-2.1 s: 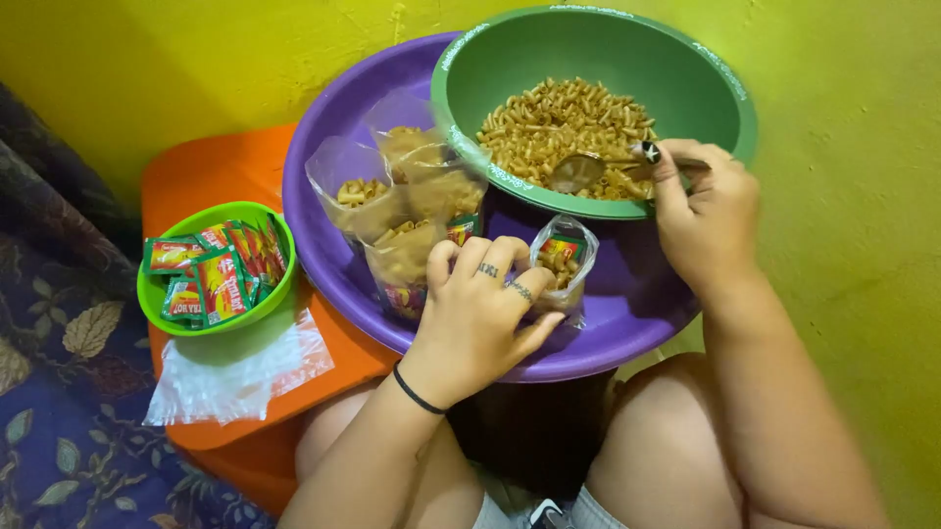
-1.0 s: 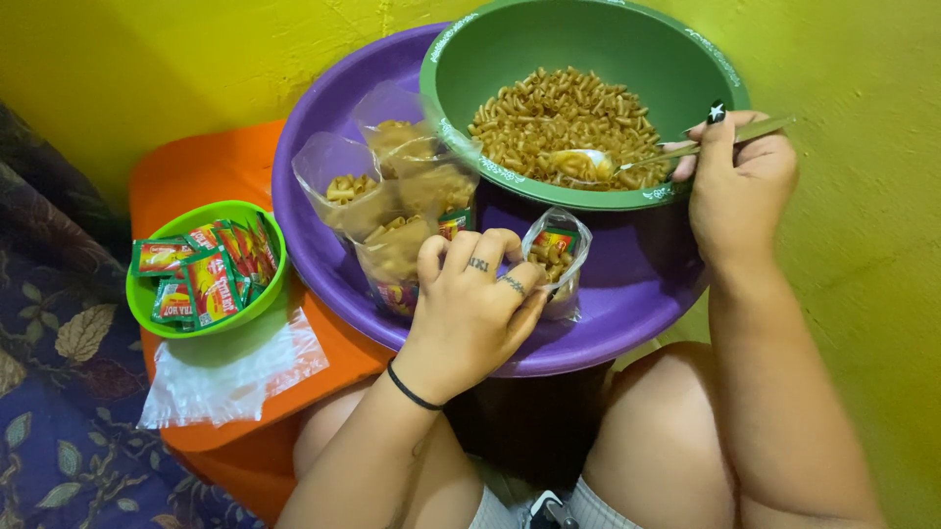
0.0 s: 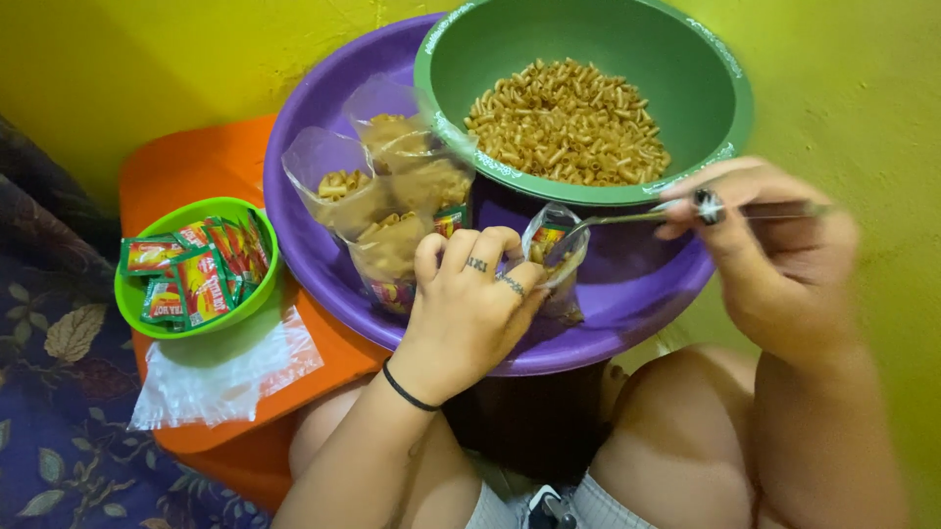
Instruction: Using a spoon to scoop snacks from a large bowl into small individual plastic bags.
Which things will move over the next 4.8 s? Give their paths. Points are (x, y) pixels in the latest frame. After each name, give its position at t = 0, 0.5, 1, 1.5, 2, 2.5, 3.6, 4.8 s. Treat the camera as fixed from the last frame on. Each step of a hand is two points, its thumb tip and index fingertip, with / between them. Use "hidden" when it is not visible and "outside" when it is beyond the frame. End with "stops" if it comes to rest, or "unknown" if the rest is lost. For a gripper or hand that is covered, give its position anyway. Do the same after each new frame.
metal spoon: (657, 216) (680, 233) (639, 259) (602, 317) (619, 289) (574, 344) (686, 223) (617, 148)
left hand: (541, 283)/(530, 280) (530, 273)/(521, 280) (529, 302)/(525, 277) (524, 266)/(513, 277) (523, 264)/(510, 280) (526, 267)/(518, 275) (530, 275)/(534, 286) (550, 270)/(538, 244)
right hand: (706, 207)/(691, 214) (730, 206)/(716, 214) (667, 223)/(647, 238) (633, 357)/(603, 323) (650, 265)/(632, 281) (603, 416)/(572, 365) (756, 212)/(724, 210) (649, 116)/(634, 127)

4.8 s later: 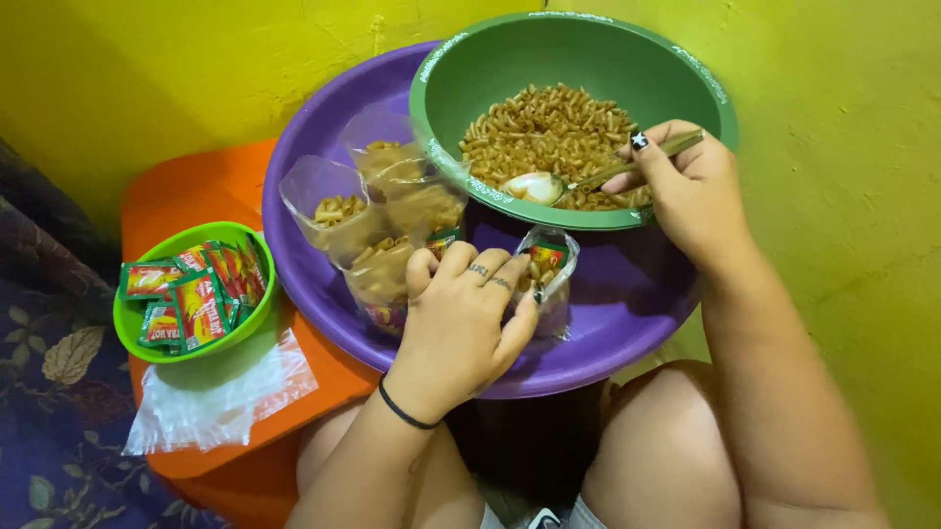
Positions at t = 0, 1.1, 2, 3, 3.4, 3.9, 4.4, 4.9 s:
metal spoon: (604, 173) (602, 182) (650, 178) (628, 168) (656, 195) (588, 305) (575, 258) (586, 248)
left hand: (539, 294)/(528, 267) (521, 300)/(502, 258) (543, 314)/(502, 256) (542, 322)/(519, 262) (541, 320)/(508, 254) (528, 336)/(501, 232) (533, 337)/(498, 227) (544, 331)/(492, 228)
right hand: (634, 143)/(620, 153) (624, 158)/(623, 166) (697, 166)/(680, 168) (670, 130)/(663, 143) (704, 169)/(702, 169) (586, 292)/(577, 293) (579, 261)/(571, 251) (633, 251)/(615, 248)

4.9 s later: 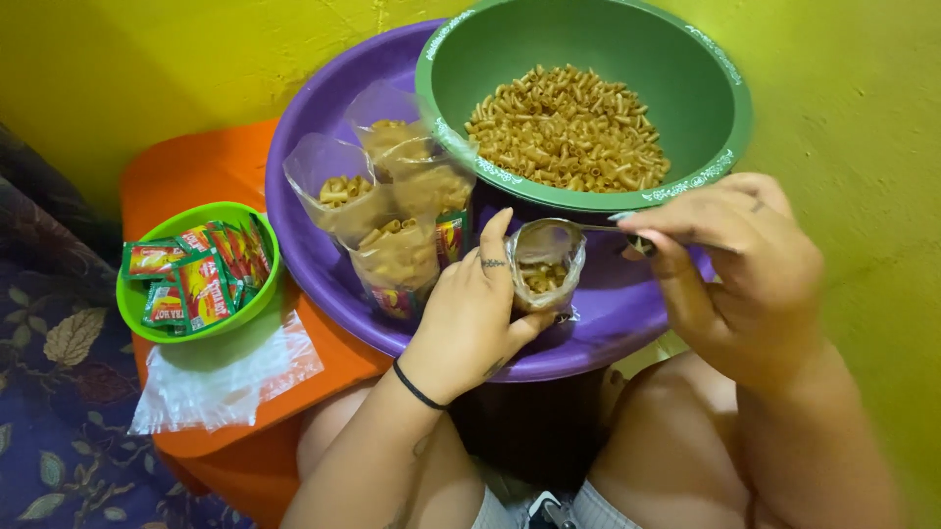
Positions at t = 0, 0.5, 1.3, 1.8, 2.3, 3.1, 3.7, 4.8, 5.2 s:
metal spoon: (601, 229) (578, 254) (572, 270) (609, 230) (583, 269) (599, 225) (560, 306) (618, 228) (580, 249)
left hand: (552, 316)/(501, 211) (549, 312)/(502, 209) (555, 325)/(516, 213) (547, 313)/(511, 213) (540, 337)/(513, 212) (550, 308)/(500, 207) (535, 316)/(509, 214) (553, 312)/(508, 216) (549, 303)/(496, 206)
right hand: (651, 233)/(631, 229) (590, 246)/(589, 247) (576, 264)/(571, 259) (637, 215)/(628, 215) (593, 265)/(596, 265) (630, 204)/(622, 210) (560, 295)/(559, 295) (649, 195)/(634, 244) (610, 256)/(590, 242)

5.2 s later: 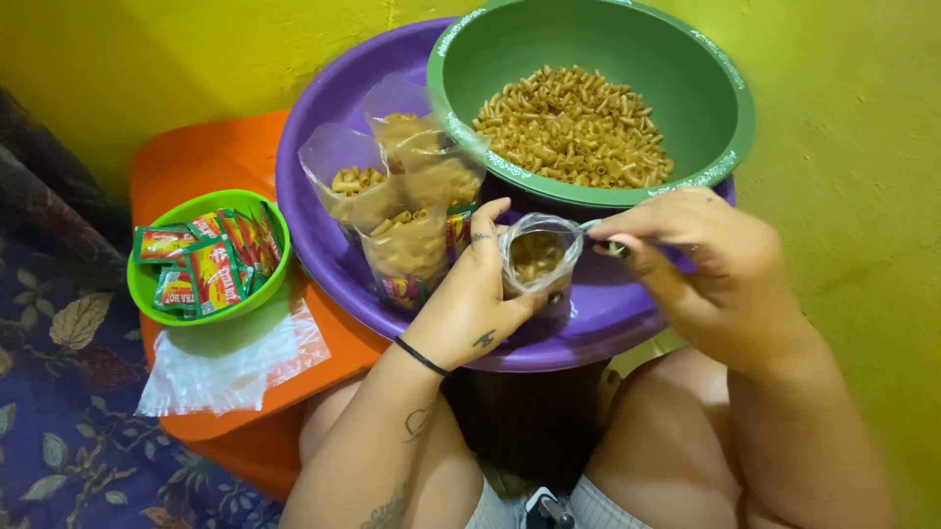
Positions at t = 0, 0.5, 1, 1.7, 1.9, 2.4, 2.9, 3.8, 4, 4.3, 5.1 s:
metal spoon: (593, 240) (625, 226) (618, 229) (627, 222) (645, 205) (696, 119) (625, 158) (664, 150) (673, 158) (674, 182) (660, 233)
left hand: (558, 295)/(506, 200) (566, 301)/(539, 230) (562, 292)/(539, 239) (560, 278)/(522, 266) (536, 259)/(518, 262) (550, 278)/(543, 267) (562, 322)/(514, 205) (555, 312)/(506, 206) (557, 304)/(505, 207) (554, 299)/(507, 207) (567, 308)/(544, 245)
right hand: (622, 246)/(602, 233) (663, 231)/(651, 225) (647, 224)/(645, 224) (652, 209)/(644, 211) (676, 182)/(668, 190) (757, 95)/(741, 104) (652, 142)/(641, 148) (715, 109)/(700, 127) (730, 114)/(712, 134) (724, 136)/(719, 152) (707, 240)/(685, 239)

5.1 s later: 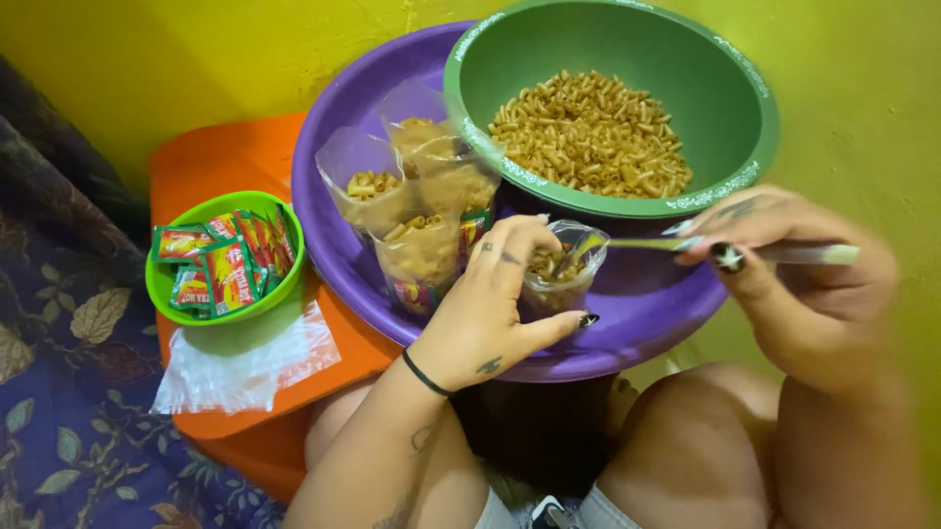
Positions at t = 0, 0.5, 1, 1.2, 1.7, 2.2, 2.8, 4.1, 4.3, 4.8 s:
metal spoon: (678, 245) (660, 252) (684, 242) (666, 240) (681, 235) (691, 228) (676, 235) (677, 224) stops
left hand: (579, 318)/(557, 254) (580, 310)/(536, 269) (580, 300)/(528, 263) (567, 285)/(541, 245) (588, 302)/(529, 251) (579, 304)/(543, 274) (577, 302)/(561, 292) (583, 308)/(568, 284) (588, 306)/(553, 258) (571, 301)/(544, 240)
right hand: (726, 254)/(703, 252) (697, 244)/(686, 264) (736, 232)/(724, 239) (703, 229)/(688, 245) (726, 224)/(722, 228) (738, 214)/(733, 216) (715, 219)/(714, 227) (716, 210)/(715, 213) (703, 210)/(706, 213) (710, 205)/(694, 214)

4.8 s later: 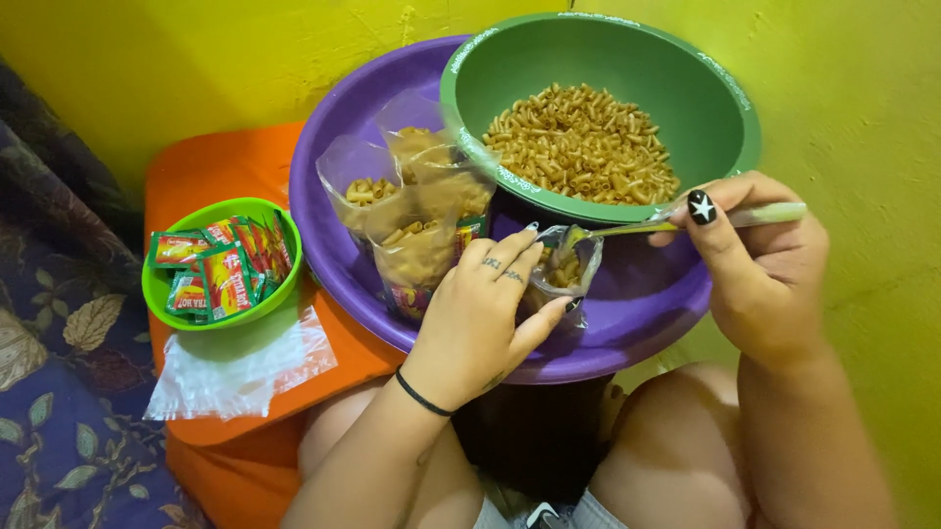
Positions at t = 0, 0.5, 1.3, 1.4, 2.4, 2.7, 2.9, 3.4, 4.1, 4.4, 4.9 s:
metal spoon: (663, 225) (675, 154) (664, 175) (668, 173) (679, 201) (681, 193) (721, 195) (631, 253) (622, 258) (589, 306) (629, 252)
left hand: (564, 303)/(538, 244) (570, 334)/(529, 225) (564, 318)/(524, 218) (564, 326)/(523, 215) (570, 316)/(541, 216) (571, 317)/(538, 221) (568, 333)/(531, 217) (556, 326)/(529, 219) (568, 346)/(528, 216) (546, 337)/(534, 220) (549, 320)/(527, 218)
right hand: (695, 209)/(680, 218) (721, 130)/(704, 141) (703, 139)/(688, 159) (710, 137)/(689, 159) (742, 155)/(718, 181) (752, 171)/(720, 180) (813, 193)/(762, 194) (665, 251)/(657, 251) (642, 266)/(635, 272) (587, 299)/(603, 297) (662, 215)/(643, 244)

